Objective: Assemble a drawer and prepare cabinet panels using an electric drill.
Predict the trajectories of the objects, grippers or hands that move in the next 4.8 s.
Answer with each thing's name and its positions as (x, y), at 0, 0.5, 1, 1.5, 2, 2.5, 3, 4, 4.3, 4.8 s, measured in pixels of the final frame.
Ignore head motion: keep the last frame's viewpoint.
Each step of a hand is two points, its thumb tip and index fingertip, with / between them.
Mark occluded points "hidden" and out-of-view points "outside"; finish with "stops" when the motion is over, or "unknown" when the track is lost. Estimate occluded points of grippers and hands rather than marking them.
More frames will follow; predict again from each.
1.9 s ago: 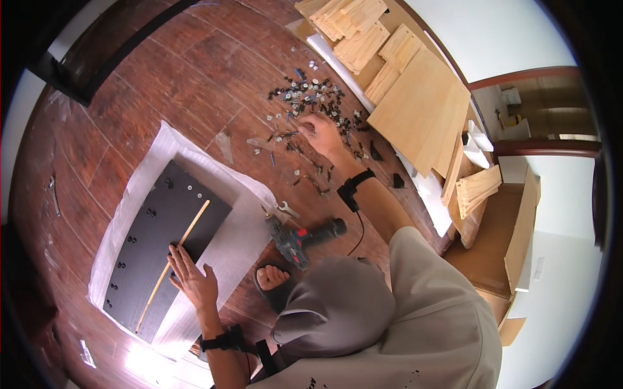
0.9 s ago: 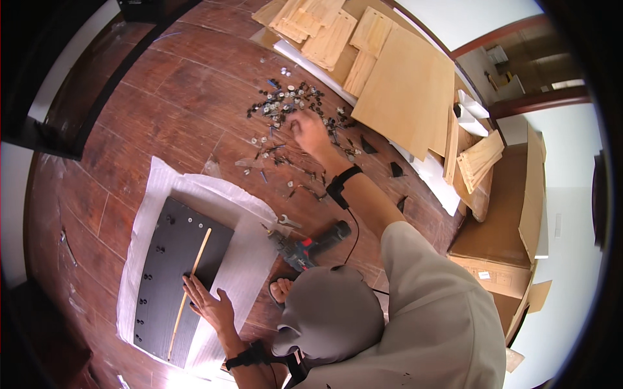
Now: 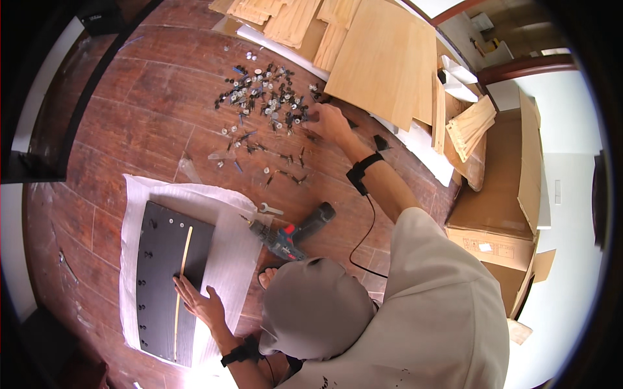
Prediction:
blue cordless drill: (285, 239) (285, 239) (285, 239) (285, 239) (285, 239) (285, 239) (285, 239) (294, 215) (297, 201) (244, 214)
handful of dark screws: hidden (309, 145) (303, 175) (264, 228) (249, 244) (247, 249) (256, 236) (221, 250) (210, 253) (195, 249)
right hand: (308, 126)/(310, 116) (307, 148)/(307, 139) (299, 180)/(301, 173) (262, 236)/(260, 229) (273, 191)/(272, 187) (248, 200)/(247, 195) (288, 177)/(279, 172) (313, 218)/(292, 203) (306, 222)/(295, 201) (251, 242)/(249, 233)

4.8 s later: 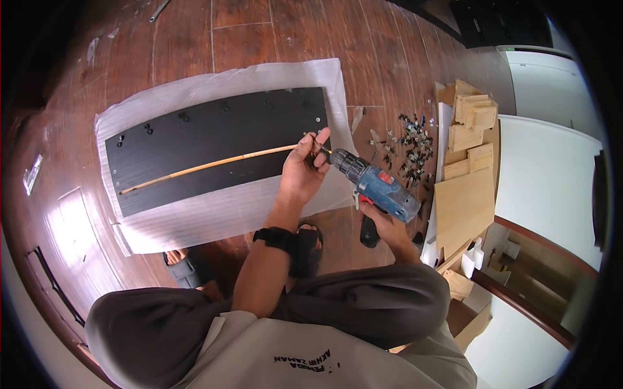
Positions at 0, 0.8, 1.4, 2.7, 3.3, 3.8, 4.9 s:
blue cordless drill: (380, 189) (390, 180) (387, 166) (372, 118) (372, 117) (408, 166) (398, 198)
handful of dark screws: (312, 158) (321, 150) hidden hidden (322, 176) (315, 160) (320, 171)
dark connector screw: (316, 143) (325, 139) (331, 136) (329, 125) (321, 120) stops
left hand: (305, 138)/(312, 135) (318, 130)/(328, 130) (318, 130)/(329, 131) (320, 134)/(329, 132) (311, 159)/(321, 162) (306, 148)/(316, 148) (317, 150)/(323, 159)
right hand: (360, 205)/(363, 199) (371, 200)/(376, 177) (369, 182)/(371, 170) (368, 142)/(373, 141) (370, 139)/(373, 136) (393, 187)/(400, 151) (379, 213)/(378, 207)

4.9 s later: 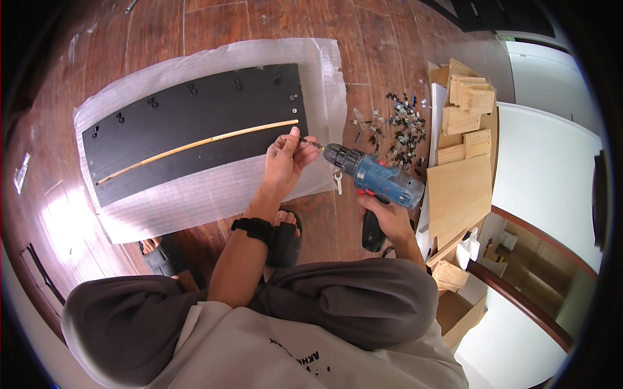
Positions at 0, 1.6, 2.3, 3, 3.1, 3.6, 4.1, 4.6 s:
blue cordless drill: (382, 181) (372, 158) (369, 157) (368, 140) (369, 138) (357, 114) (354, 107) (351, 105)
handful of dark screws: (296, 152) (291, 133) (295, 132) (295, 129) (289, 132) (280, 130) (280, 126) (269, 127)
dark connector screw: (311, 143) (310, 125) (314, 123) (313, 119) (313, 118) (299, 112) stops
left hand: (292, 130)/(299, 140) (293, 122)/(305, 116) (300, 120)/(309, 117) (301, 119)/(309, 113) (301, 118)/(309, 112) (281, 133)/(287, 135) (276, 127)/(270, 127) (269, 129)/(259, 130)
right hand: (360, 197)/(359, 191) (356, 180)/(356, 170) (358, 177)/(361, 167) (357, 164)/(358, 155) (357, 161)/(358, 151) (351, 136)/(352, 129) (347, 128)/(351, 122) (346, 131)/(347, 123)

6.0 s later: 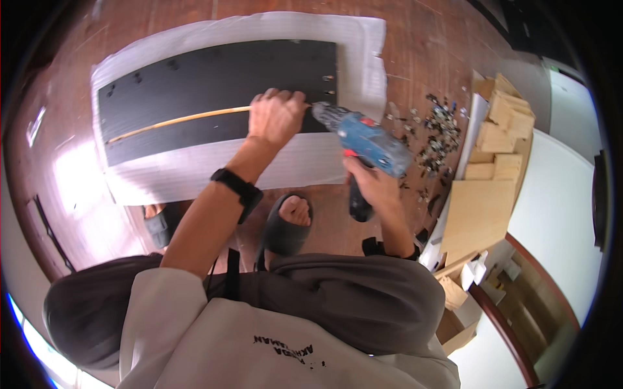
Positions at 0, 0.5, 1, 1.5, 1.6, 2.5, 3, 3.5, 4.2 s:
blue cordless drill: (366, 142) (310, 27) (138, 58) (115, 78) (113, 79) (100, 100) (92, 104) (82, 99) (81, 104)
dark connector screw: hidden (216, 55) (177, 71) (165, 90) (161, 91) (154, 95) (151, 94) (116, 111) (116, 112)
left hand: (302, 106)/(294, 105) (181, 74)/(191, 62) (135, 92)/(143, 82) (123, 111)/(125, 101) (120, 113)/(121, 103) (118, 113)/(117, 102) (115, 113)/(114, 102) (129, 116)/(128, 108) (122, 124)/(128, 114)
right hand: (348, 160)/(350, 157) (286, 85)/(287, 71) (139, 98)/(149, 88) (116, 112)/(126, 102) (115, 114)/(124, 104) (104, 120)/(107, 111) (94, 122)/(99, 108) (84, 118)/(94, 104) (83, 125)/(89, 104)

